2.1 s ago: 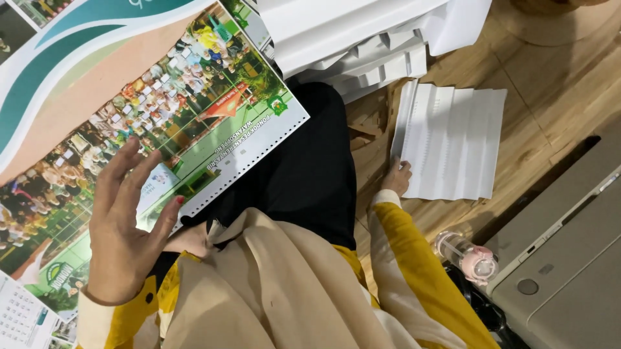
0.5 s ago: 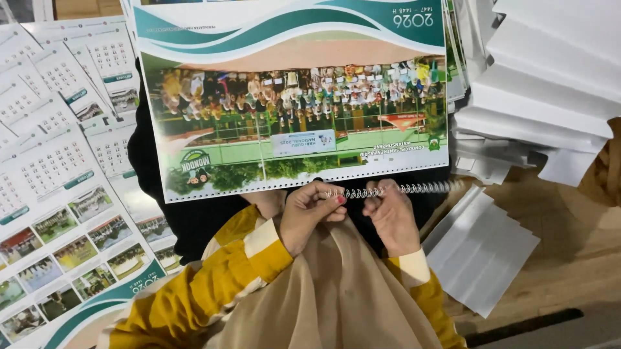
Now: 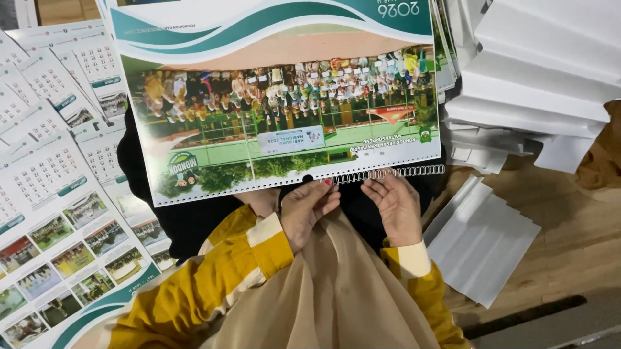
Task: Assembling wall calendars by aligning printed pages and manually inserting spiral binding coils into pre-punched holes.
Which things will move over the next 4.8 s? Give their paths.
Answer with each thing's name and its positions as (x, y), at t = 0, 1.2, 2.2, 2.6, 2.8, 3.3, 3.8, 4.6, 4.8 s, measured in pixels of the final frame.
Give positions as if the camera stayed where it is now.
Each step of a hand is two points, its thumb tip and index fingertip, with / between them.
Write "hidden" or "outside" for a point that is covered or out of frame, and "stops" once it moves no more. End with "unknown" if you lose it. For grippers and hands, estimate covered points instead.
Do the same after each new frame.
left hand: (327, 184)/(331, 183) (326, 179)/(328, 181) (309, 175)/(315, 182) (306, 175)/(311, 184) (310, 177)/(311, 184) (312, 181)/(312, 185) (327, 180)/(326, 182) stops
right hand: (389, 176)/(382, 174) (390, 164)/(388, 174) (387, 164)/(387, 172) (386, 166)/(390, 179) (385, 167)/(388, 180) (385, 165)/(388, 178) (386, 164)/(385, 176) (391, 162)/(395, 170) (390, 163)/(392, 167)

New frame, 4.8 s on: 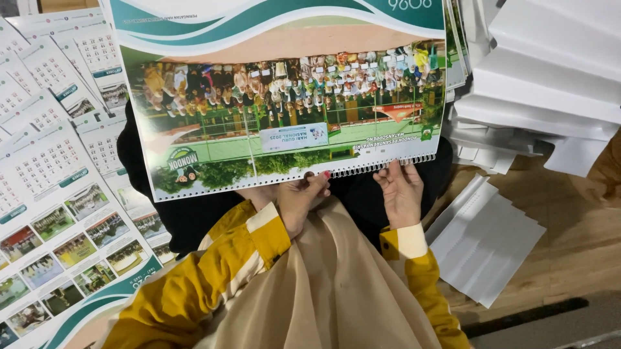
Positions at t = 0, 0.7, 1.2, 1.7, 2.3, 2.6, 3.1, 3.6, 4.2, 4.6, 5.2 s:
printed 2026 wall calendar: (286, 92) (280, 96) (284, 107) (282, 100) (282, 100) (282, 100) (282, 100) (282, 100) (282, 100) (285, 94) (283, 94)
white spiral binding coil: hidden hidden hidden hidden (454, 247) (352, 203) (336, 211) (254, 201) (255, 192) (253, 192) (246, 192)
left hand: (330, 176)/(325, 183) (330, 171)/(326, 180) (343, 172)/(342, 181) (329, 193)/(332, 191) (358, 231)/(366, 216) (328, 234)/(332, 209) (294, 220)/(301, 210) (212, 215)/(217, 201) (204, 199)/(209, 202) (204, 197)/(208, 202) (205, 195)/(204, 198)
right hand: (395, 161)/(396, 166) (400, 162)/(399, 163) (446, 237)/(452, 242) (425, 242)/(431, 250) (448, 234)/(441, 234) (320, 212)/(321, 202) (310, 218)/(310, 195) (294, 195)/(285, 185) (281, 183)/(279, 196) (277, 183)/(274, 196) (271, 181)/(268, 196)

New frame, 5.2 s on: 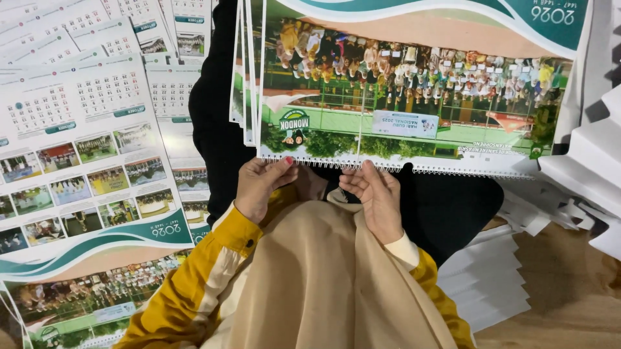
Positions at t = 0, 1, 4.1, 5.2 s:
printed 2026 wall calendar: (412, 78) (418, 75) (165, 221) (165, 221)
printed 2026 calendar pages: hidden hidden (379, 83) (403, 58)
left hand: (290, 160)/(284, 163) (306, 166)/(300, 164) (240, 52)/(228, 61) outside
right hand: (367, 161)/(359, 175) (374, 165)/(369, 174) (451, 268)/(446, 265) (536, 139)/(561, 135)

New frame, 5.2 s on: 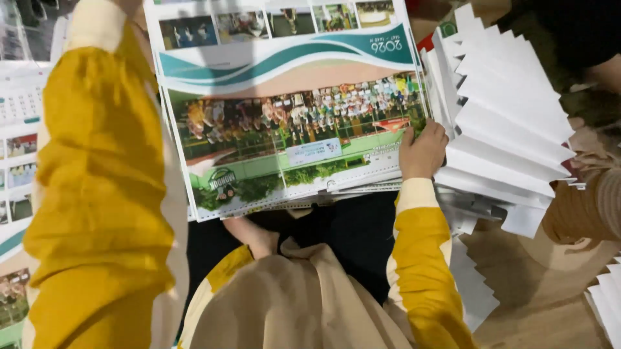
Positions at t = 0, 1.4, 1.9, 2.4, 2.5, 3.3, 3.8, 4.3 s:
printed 2026 calendar pages: (291, 97) (289, 91) (307, 85) (348, 72) (348, 72) (348, 72) (313, 100) (321, 98)
left hand: (114, 53)/(98, 49) (361, 171)/(374, 154) (393, 35)/(393, 52) unknown
right hand: (413, 127)/(430, 119) (403, 160)/(407, 146) (242, 278)/(246, 237) (300, 235)/(313, 310) (316, 169)/(307, 178) (531, 66)/(525, 68) (410, 181)/(404, 180) (429, 160)/(433, 151)

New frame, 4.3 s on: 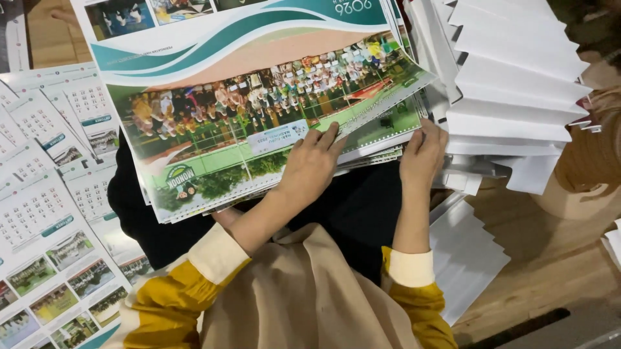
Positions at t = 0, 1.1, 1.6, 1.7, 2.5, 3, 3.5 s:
printed 2026 calendar pages: (252, 92) (239, 92) (219, 90) (214, 94) (230, 98) (238, 98) (165, 92)
left hand: (331, 154)/(343, 140) (339, 161)/(340, 143) (330, 123)/(336, 112) (329, 122)/(338, 106) (339, 148)/(349, 138) (345, 157)/(351, 131) (267, 41)/(278, 21)
right hand: (419, 133)/(423, 123) (420, 120)/(428, 122) (438, 116)/(429, 115) (436, 121)/(428, 120) (433, 109)/(430, 113) (451, 100)/(446, 94) (401, 124)/(404, 140)

